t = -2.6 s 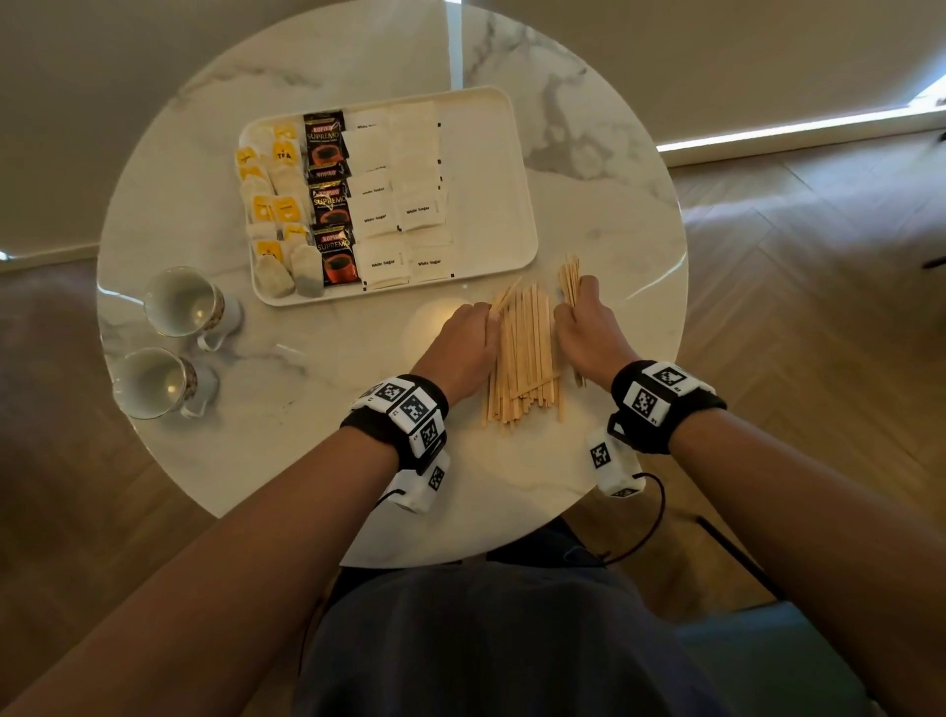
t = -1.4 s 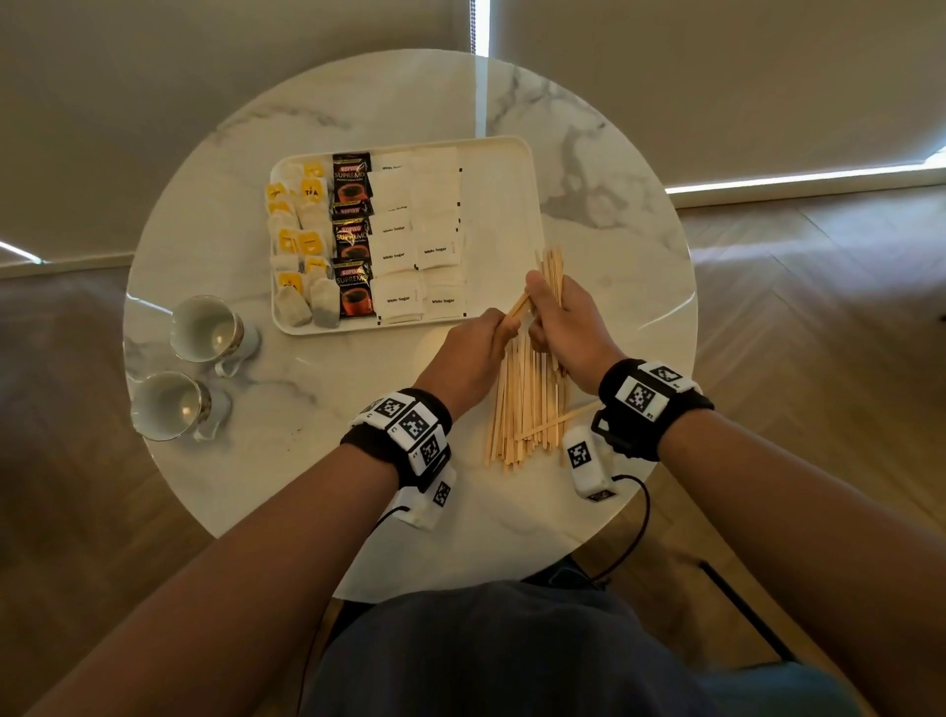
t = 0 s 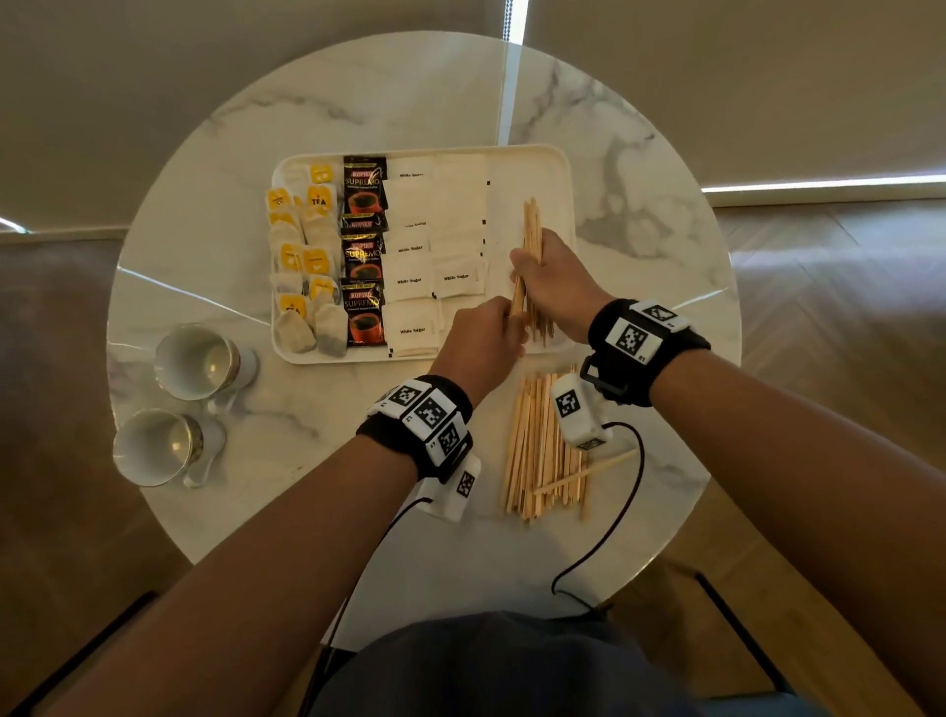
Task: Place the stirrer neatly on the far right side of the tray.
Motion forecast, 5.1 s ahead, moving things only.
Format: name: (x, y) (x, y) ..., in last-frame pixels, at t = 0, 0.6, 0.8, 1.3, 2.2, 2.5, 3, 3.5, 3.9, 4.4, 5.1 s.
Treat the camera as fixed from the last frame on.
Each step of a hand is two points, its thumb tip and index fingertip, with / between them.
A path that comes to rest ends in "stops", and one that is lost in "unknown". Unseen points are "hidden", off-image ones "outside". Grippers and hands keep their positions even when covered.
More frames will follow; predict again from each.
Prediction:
bundle of wooden stirrers: (534, 266) (516, 251) (517, 250) (512, 258) (506, 259) (506, 259) (509, 256) (506, 244) stops
left hand: (522, 310)/(520, 325) (511, 289)/(503, 288) (508, 292)/(503, 290) (502, 303)/(502, 303) (512, 301)/(501, 286) (516, 312)/(502, 293) (518, 323)/(507, 313) (528, 372)/(511, 372) (569, 503)/(545, 483) (546, 480)/(518, 480) (547, 458)/(511, 433)
right hand: (520, 245)/(520, 245) (514, 225)/(517, 237) (522, 232)/(517, 236) (539, 244)/(528, 230) (507, 250)/(522, 233) (512, 240)/(525, 231) (534, 237)/(530, 228) (579, 307)/(575, 301) (628, 446)/(623, 454) (595, 457)/(595, 449) (528, 427)/(569, 411)

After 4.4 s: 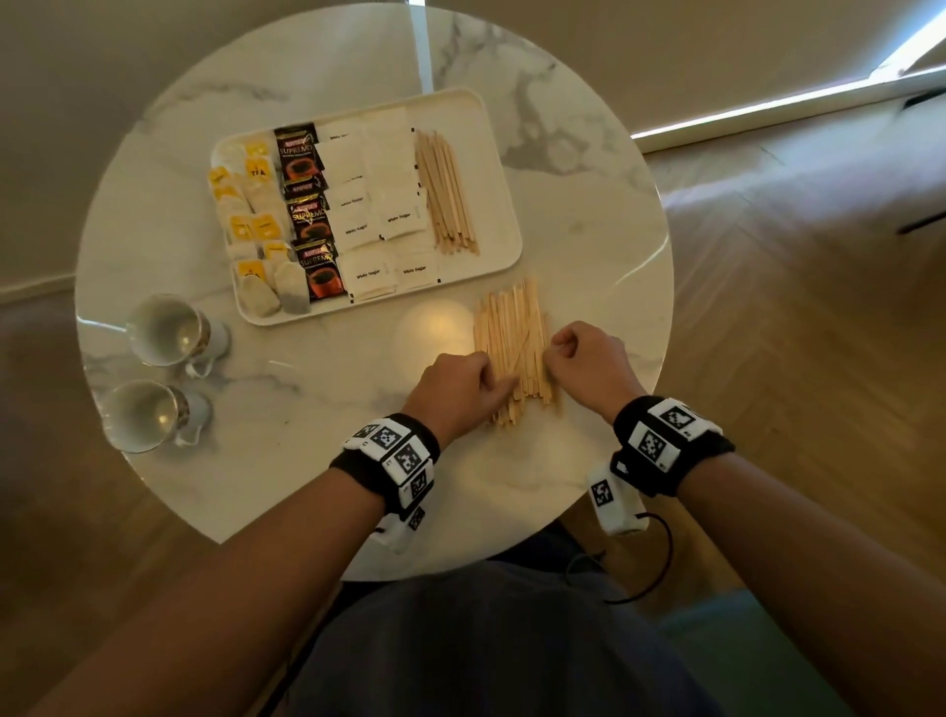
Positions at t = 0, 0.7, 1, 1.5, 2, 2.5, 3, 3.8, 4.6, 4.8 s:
bundle of wooden stirrers: (520, 347) (506, 346) (503, 349) (509, 347) (531, 330) (538, 308) (532, 294) (495, 181) (471, 180) (471, 179)
left hand: (514, 378)/(489, 386) (512, 361)/(476, 348) (510, 362)/(476, 348) (508, 340)/(475, 346) (503, 344)/(475, 341) (471, 317)/(456, 327) (458, 284)/(449, 298) (460, 177)/(445, 158) (451, 169)/(451, 164) (448, 173)/(446, 157)
right hand: (554, 349)/(554, 345) (489, 335)/(524, 317) (488, 324)/(513, 319) (500, 323)/(517, 314) (517, 313)/(523, 303) (520, 296)/(517, 291) (499, 274)/(511, 277) (481, 162)/(477, 167) (487, 160)/(474, 173) (494, 167)/(483, 178)

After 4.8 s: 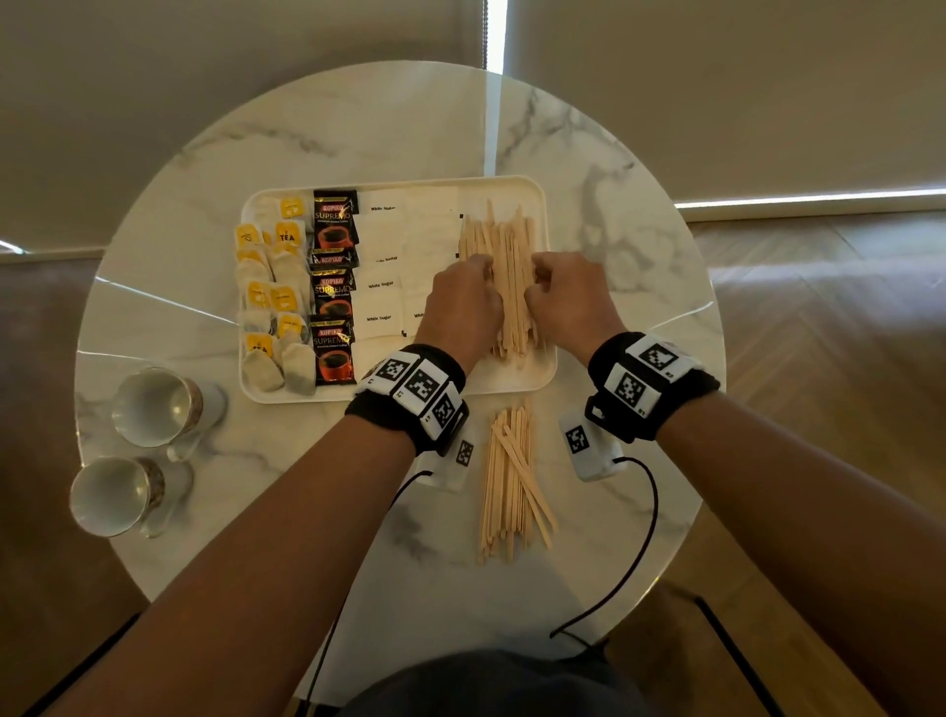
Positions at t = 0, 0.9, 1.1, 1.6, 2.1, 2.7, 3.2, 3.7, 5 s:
bundle of wooden stirrers: (511, 480) (511, 480) (511, 480) (511, 480) (511, 480) (510, 478) (504, 476) (507, 466) (511, 456)
left hand: (489, 281)/(491, 258) (539, 351)/(540, 343) (543, 364)/(544, 372) (543, 367)/(548, 367) (539, 379)/(546, 372) (482, 466)/(483, 460) (435, 502)/(449, 489) (419, 515)/(431, 507) (440, 475)/(448, 469)
right hand: (542, 285)/(527, 294) (524, 213)/(512, 206) (499, 197)/(488, 190) (498, 209)/(488, 203) (536, 259)/(523, 251) (516, 459)/(540, 442) (484, 505)/(517, 467) (484, 484)/(509, 463) (488, 477)/(504, 463)

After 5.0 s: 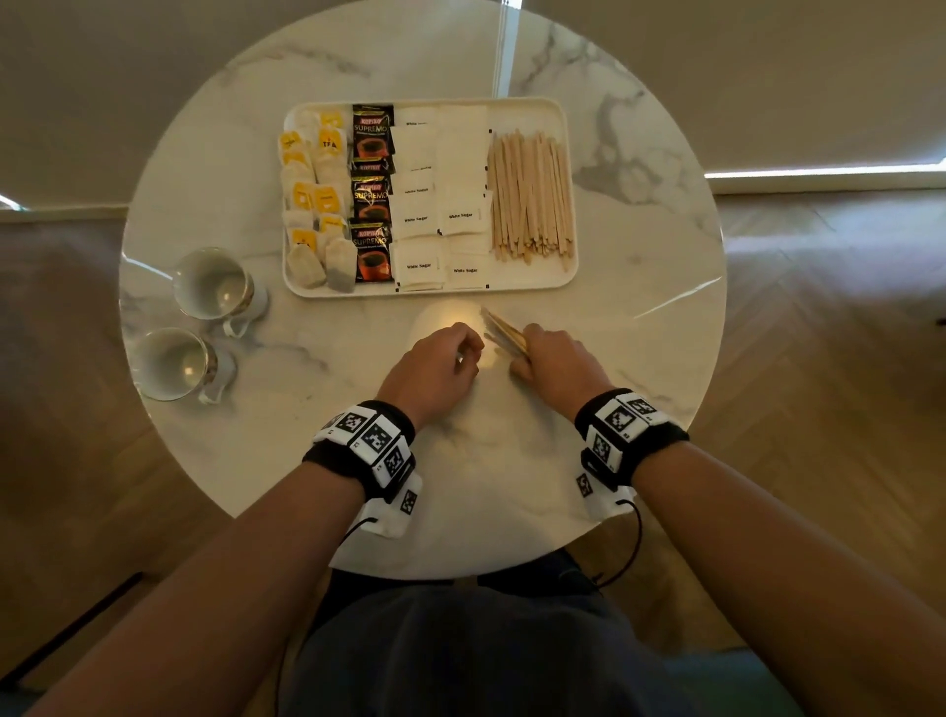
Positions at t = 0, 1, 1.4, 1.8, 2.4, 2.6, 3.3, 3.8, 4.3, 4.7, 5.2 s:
bundle of wooden stirrers: (534, 355) (541, 349) (527, 328) (538, 343) (568, 282) (564, 279) (550, 172) (529, 183) stops
left hand: (475, 356)/(482, 352) (499, 343)/(484, 335) (504, 287)/(491, 252) (515, 284)/(520, 259) (546, 394)/(550, 386) (547, 382)/(555, 368) (509, 233)/(517, 224) (510, 182)/(523, 167) (508, 189)/(519, 175) (529, 212)/(524, 186) (548, 246)/(536, 198)
right hand: (517, 361)/(530, 352) (527, 363)/(540, 364) (499, 330)/(521, 349) (495, 327)/(505, 341) (554, 242)/(541, 258) (545, 250)/(534, 261) (538, 172)/(541, 173) (530, 174)/(530, 187) (545, 192)/(540, 181) (550, 190)/(548, 185) (559, 188)/(549, 185)

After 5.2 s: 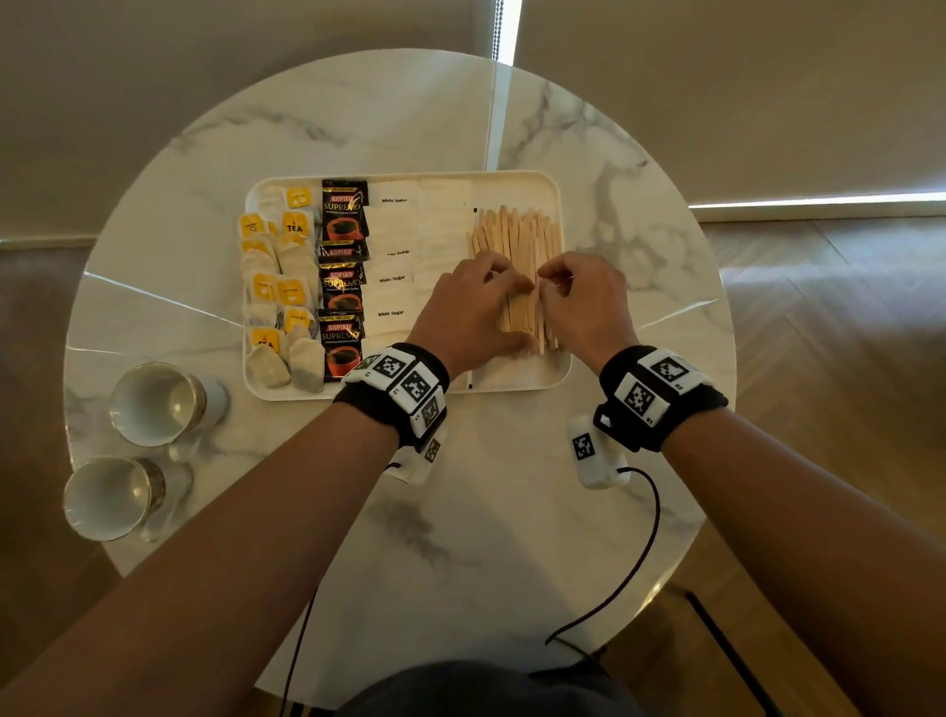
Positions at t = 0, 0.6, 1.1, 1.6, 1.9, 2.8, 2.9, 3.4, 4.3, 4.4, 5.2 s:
bundle of wooden stirrers: (525, 281) (522, 280) (517, 286) (524, 281) (525, 283) (522, 278) (522, 278) (520, 278) (516, 284) (516, 284) (552, 276)
white tray of sachets: (405, 282) (405, 282) (405, 282) (405, 282) (405, 282) (405, 282) (405, 282) (405, 282) (405, 282) (405, 282) (441, 277)
left hand: (537, 349)/(525, 291) (541, 379)/(554, 358) (541, 371)/(555, 361) (509, 322)/(516, 316) (498, 296)/(503, 279) (559, 384)/(571, 372) (559, 381)/(571, 369) (559, 378)/(569, 370) (324, 341)/(304, 306) (302, 334)/(274, 302) (321, 310)/(291, 297)
right hand: (550, 280)/(540, 274) (526, 202)/(516, 186) (495, 217)/(477, 202) (589, 234)/(577, 230) (568, 281)/(568, 272) (539, 219)/(532, 204) (529, 209)/(520, 193) (508, 215)/(493, 205) (559, 327)/(566, 294) (561, 338)/(573, 305) (607, 341)/(603, 334)

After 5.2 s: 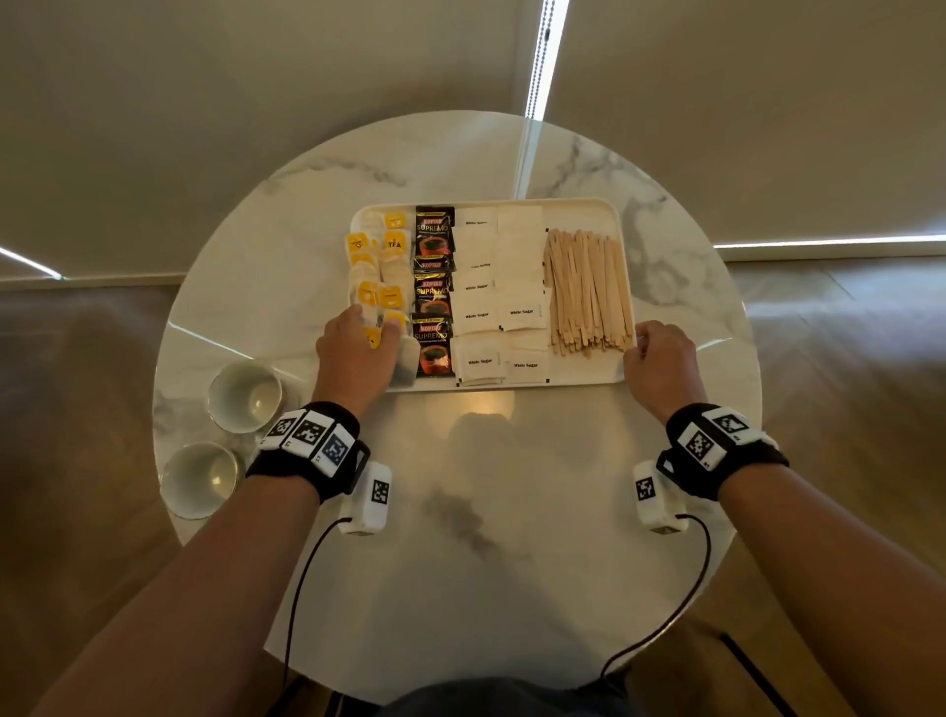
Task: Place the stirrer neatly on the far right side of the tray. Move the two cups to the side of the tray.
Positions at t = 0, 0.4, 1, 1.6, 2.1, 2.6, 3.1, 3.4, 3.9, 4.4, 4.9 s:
bundle of wooden stirrers: (590, 291) (627, 254) (633, 231) stops
white tray of sachets: (489, 294) (529, 259) (536, 234) stops
white patterned cup: (248, 396) (248, 396) (248, 396) (248, 396) (248, 396) (243, 399) (260, 394) (268, 394) (317, 316) (343, 221) (346, 226)
white patterned cup: (203, 479) (203, 479) (203, 479) (203, 479) (203, 479) (207, 478) (212, 480) (220, 481) (229, 360) (273, 236) (279, 234)
left hand: (391, 318)/(361, 309) (438, 287)/(406, 277) (444, 263)/(415, 253) (430, 315)/(406, 281) (298, 445)/(279, 416) (227, 516)/(164, 446) (204, 534)/(192, 436) (215, 535)/(203, 447) (234, 407)/(212, 329) (273, 271)/(259, 202) (274, 270)/(268, 195)
right hand: (641, 348)/(635, 344) (680, 308)/(669, 299) (690, 289)/(676, 291) (627, 311)/(635, 291) (417, 411)/(410, 393) (228, 449)/(264, 368) (234, 443)/(269, 360) (242, 444)/(270, 365) (299, 359)/(324, 287) (315, 247)/(353, 194) (317, 253)/(355, 199)

